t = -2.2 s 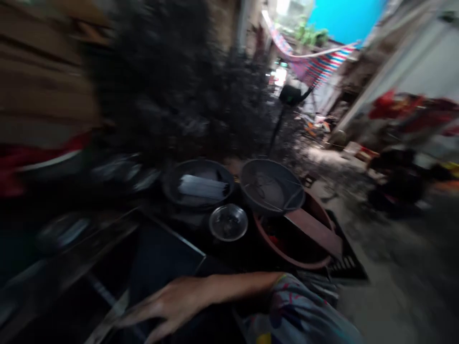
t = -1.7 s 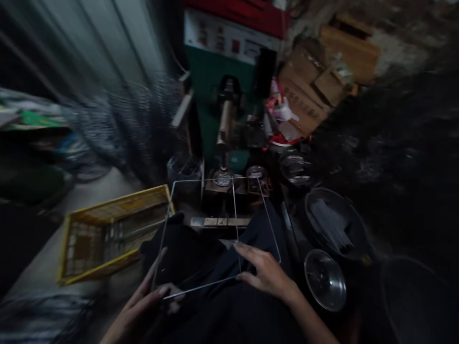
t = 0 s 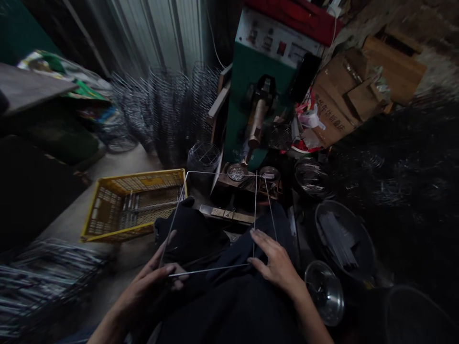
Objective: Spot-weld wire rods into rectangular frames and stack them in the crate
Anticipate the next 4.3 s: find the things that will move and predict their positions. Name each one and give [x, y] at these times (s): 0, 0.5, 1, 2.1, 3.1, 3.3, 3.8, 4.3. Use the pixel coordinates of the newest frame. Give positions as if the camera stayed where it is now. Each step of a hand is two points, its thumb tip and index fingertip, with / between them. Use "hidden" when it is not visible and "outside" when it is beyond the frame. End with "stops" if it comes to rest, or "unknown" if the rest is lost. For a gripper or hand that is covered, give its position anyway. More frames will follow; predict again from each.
rectangular wire frame: [219, 222] [218, 221] [219, 221] [238, 216] [243, 212] stops
straight wire rod: [255, 214] [254, 212] [254, 213] [242, 214] [248, 210] stops
left hand: [178, 267]/[175, 236] [177, 267]/[173, 237] [178, 270]/[179, 239] [195, 258]/[190, 232] [203, 253]/[202, 228] stops
right hand: [251, 259]/[249, 232] [249, 260]/[247, 232] [249, 260]/[248, 232] [243, 267]/[237, 237] [252, 262]/[244, 234] stops

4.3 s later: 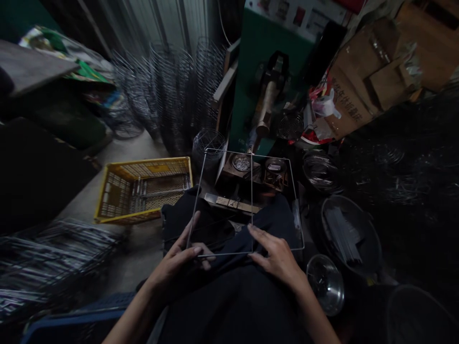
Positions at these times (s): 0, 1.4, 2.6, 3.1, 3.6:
rectangular wire frame: [246, 202] [248, 159] [247, 129] [247, 128] [249, 152]
straight wire rod: [252, 201] [252, 158] [249, 128] [250, 128] [252, 152]
left hand: [203, 246]/[202, 219] [213, 188]/[207, 167] [216, 149]/[210, 136] [217, 149]/[213, 137] [214, 177]/[210, 159]
right hand: [254, 255]/[247, 226] [254, 196]/[257, 175] [258, 158]/[253, 148] [258, 157]/[257, 147] unknown

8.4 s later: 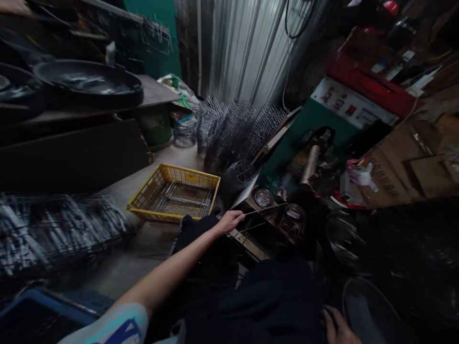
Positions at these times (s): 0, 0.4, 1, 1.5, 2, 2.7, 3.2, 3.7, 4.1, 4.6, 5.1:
rectangular wire frame: [260, 218] [260, 218] [260, 218] [259, 218] [274, 218] [277, 211] [278, 209] [281, 209] [279, 208] stops
left hand: [245, 215]/[242, 223] [246, 215]/[242, 223] [247, 216]/[243, 224] [247, 216]/[243, 224] [257, 219]/[250, 226] [260, 220]/[257, 228] [262, 220]/[260, 226] [263, 220]/[261, 227] [264, 220]/[262, 227] [265, 216]/[262, 223] [266, 213]/[261, 220]

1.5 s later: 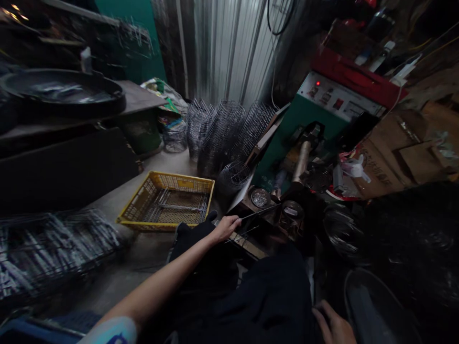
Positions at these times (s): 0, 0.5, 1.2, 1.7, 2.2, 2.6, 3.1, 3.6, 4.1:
rectangular wire frame: [255, 220] [270, 219] [271, 211] stops
left hand: [241, 219]/[239, 228] [251, 221]/[246, 229] [255, 222]/[252, 231] [256, 222]/[255, 229] [258, 222]/[257, 230] [258, 222]/[257, 229] [259, 218]/[257, 225] [260, 215]/[256, 222] [257, 205]/[254, 212]
right hand: [314, 309]/[311, 310] [290, 232]/[288, 238] [276, 211]/[273, 215] [278, 210]/[276, 214] [280, 209]/[279, 214] [281, 208]/[280, 212] [281, 205]/[281, 209] stops

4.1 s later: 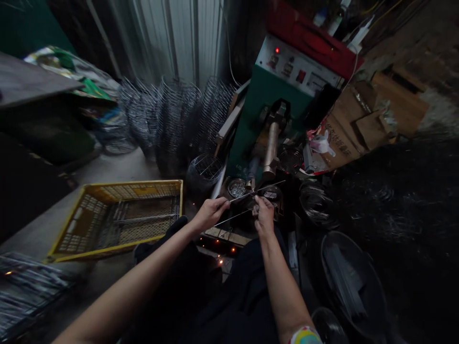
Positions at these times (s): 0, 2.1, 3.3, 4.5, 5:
rectangular wire frame: [247, 204] [121, 226] hidden hidden hidden
rectangular wire frame: hidden [131, 309] [139, 293] hidden [238, 294]
left hand: [230, 204]/[227, 212] [90, 224]/[92, 227] [177, 244]/[167, 247] unknown
right hand: [256, 196]/[257, 202] [270, 242]/[273, 244] [277, 247]/[279, 246] unknown

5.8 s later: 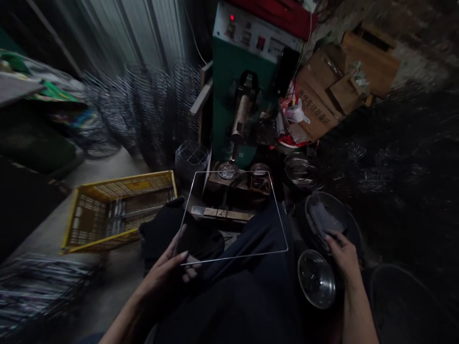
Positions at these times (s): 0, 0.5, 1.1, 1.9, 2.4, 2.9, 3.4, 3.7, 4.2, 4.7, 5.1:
straight wire rod: [326, 229] [241, 197] [239, 196] [239, 195] [237, 194] [238, 196] [257, 203] [231, 211] [234, 210] [237, 207] [238, 204]
left hand: [192, 253]/[186, 231] [196, 257]/[186, 232] [198, 255]/[187, 232] [200, 253]/[189, 230] [199, 255]/[188, 231] [200, 256]/[189, 231] [201, 257]/[190, 234] [202, 259]/[192, 234] [189, 261]/[181, 233] [194, 255]/[191, 230] [194, 253]/[189, 228]
right hand: [326, 236]/[323, 231] [249, 230]/[243, 218] [246, 231]/[239, 219] [245, 229]/[239, 217] [243, 232]/[237, 219] [244, 234]/[237, 221] [256, 229]/[251, 218] [239, 240]/[230, 228] [239, 262]/[232, 236] [243, 259]/[235, 233] [244, 256]/[235, 232]

